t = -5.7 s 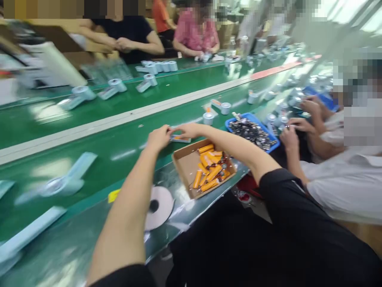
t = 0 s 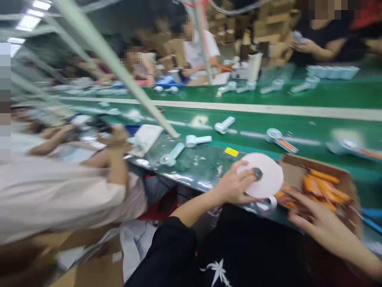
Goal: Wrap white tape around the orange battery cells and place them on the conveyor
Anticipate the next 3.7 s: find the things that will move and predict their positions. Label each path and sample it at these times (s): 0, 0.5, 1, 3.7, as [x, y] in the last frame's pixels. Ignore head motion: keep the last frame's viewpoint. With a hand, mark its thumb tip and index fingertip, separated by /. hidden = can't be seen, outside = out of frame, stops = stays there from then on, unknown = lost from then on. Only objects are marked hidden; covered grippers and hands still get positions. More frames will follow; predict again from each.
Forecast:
white tape roll: [260, 175] [246, 167] [257, 175] [244, 186]
orange battery cell: hidden hidden [319, 177] [284, 141]
light blue fan housing: [224, 125] [224, 125] [224, 125] [266, 145]
left hand: [255, 201]/[253, 181] [246, 184]/[251, 171] [248, 186]/[263, 180] [271, 138]/[268, 139]
right hand: [275, 215]/[278, 218] [281, 198]/[273, 192] [303, 178]/[304, 172] [279, 142]/[281, 131]

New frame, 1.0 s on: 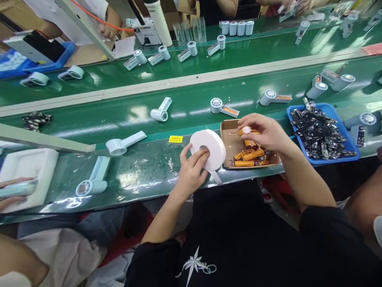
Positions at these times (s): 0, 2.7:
white tape roll: [207, 151] [199, 167]
orange battery cell: [248, 131] [219, 107]
light blue fan housing: [161, 111] [208, 117]
left hand: [202, 165]/[210, 154] [211, 108]/[210, 110]
right hand: [238, 137]/[238, 131] [215, 109]/[213, 97]

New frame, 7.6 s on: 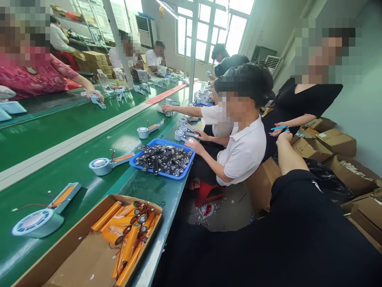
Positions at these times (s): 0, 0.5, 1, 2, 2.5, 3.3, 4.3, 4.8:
orange battery cell: hidden hidden hidden hidden hidden [61, 282] [76, 233] [6, 261]

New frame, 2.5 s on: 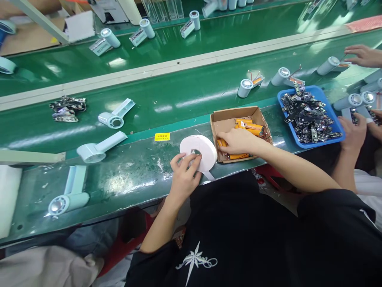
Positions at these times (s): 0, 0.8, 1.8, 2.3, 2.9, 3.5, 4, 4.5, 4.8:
white tape roll: [198, 153] [200, 153] [226, 180] [191, 162] [191, 162] [191, 162] [191, 162] [188, 154] [185, 147]
orange battery cell: hidden [236, 135] [280, 120] [252, 101] [222, 79] [198, 94] [208, 96] [223, 99] [223, 99]
light blue fan housing: [116, 116] [116, 116] [116, 116] [132, 104] [191, 102] [195, 97] [203, 95] [214, 94] [214, 94]
left hand: [195, 166]/[201, 157] [190, 164]/[204, 156] [221, 188]/[224, 176] [151, 117]/[145, 108] [187, 107]/[190, 106] [196, 94]/[197, 94] unknown
right hand: [220, 145]/[218, 137] [234, 136]/[234, 136] [273, 125]/[264, 113] unknown

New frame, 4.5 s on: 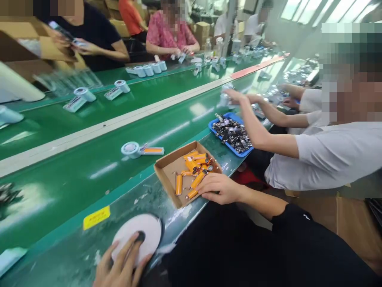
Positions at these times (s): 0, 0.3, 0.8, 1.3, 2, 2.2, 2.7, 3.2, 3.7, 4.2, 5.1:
white tape roll: [135, 218] [124, 214] [134, 217] [156, 210] [153, 207] [203, 232] [160, 216] stops
orange battery cell: hidden hidden hidden [188, 165] [192, 171] [197, 165] [206, 152] [215, 139] [144, 148] [144, 156] [156, 149]
light blue fan housing: [10, 260] [10, 260] [10, 260] [10, 260] [10, 260] [10, 260] outside [101, 176] [133, 163] [134, 159] [149, 151]
right hand: [201, 198]/[196, 194] [174, 234]/[176, 226] [181, 186]/[178, 182] [182, 182]/[183, 172] [175, 191]/[174, 177] unknown

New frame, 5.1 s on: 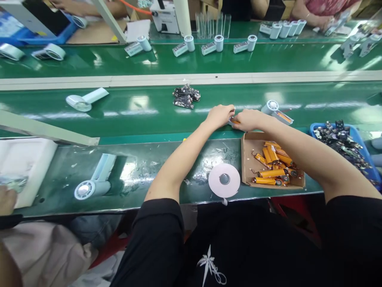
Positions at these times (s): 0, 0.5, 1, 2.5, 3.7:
bunch of small circuit boards: [186, 96] [190, 93] [197, 95] [327, 154] [327, 154]
orange battery cell: [235, 121] [249, 126] stops
light blue fan housing: [231, 120] [241, 122] stops
left hand: [232, 114]/[233, 114] [184, 110]/[193, 84] [190, 111]/[199, 99] [251, 178]/[255, 173] [212, 190]/[228, 183]
right hand: [232, 125]/[235, 124] [215, 95]/[210, 88] [207, 101]/[199, 93] [266, 218]/[257, 216] [269, 168]/[263, 153]

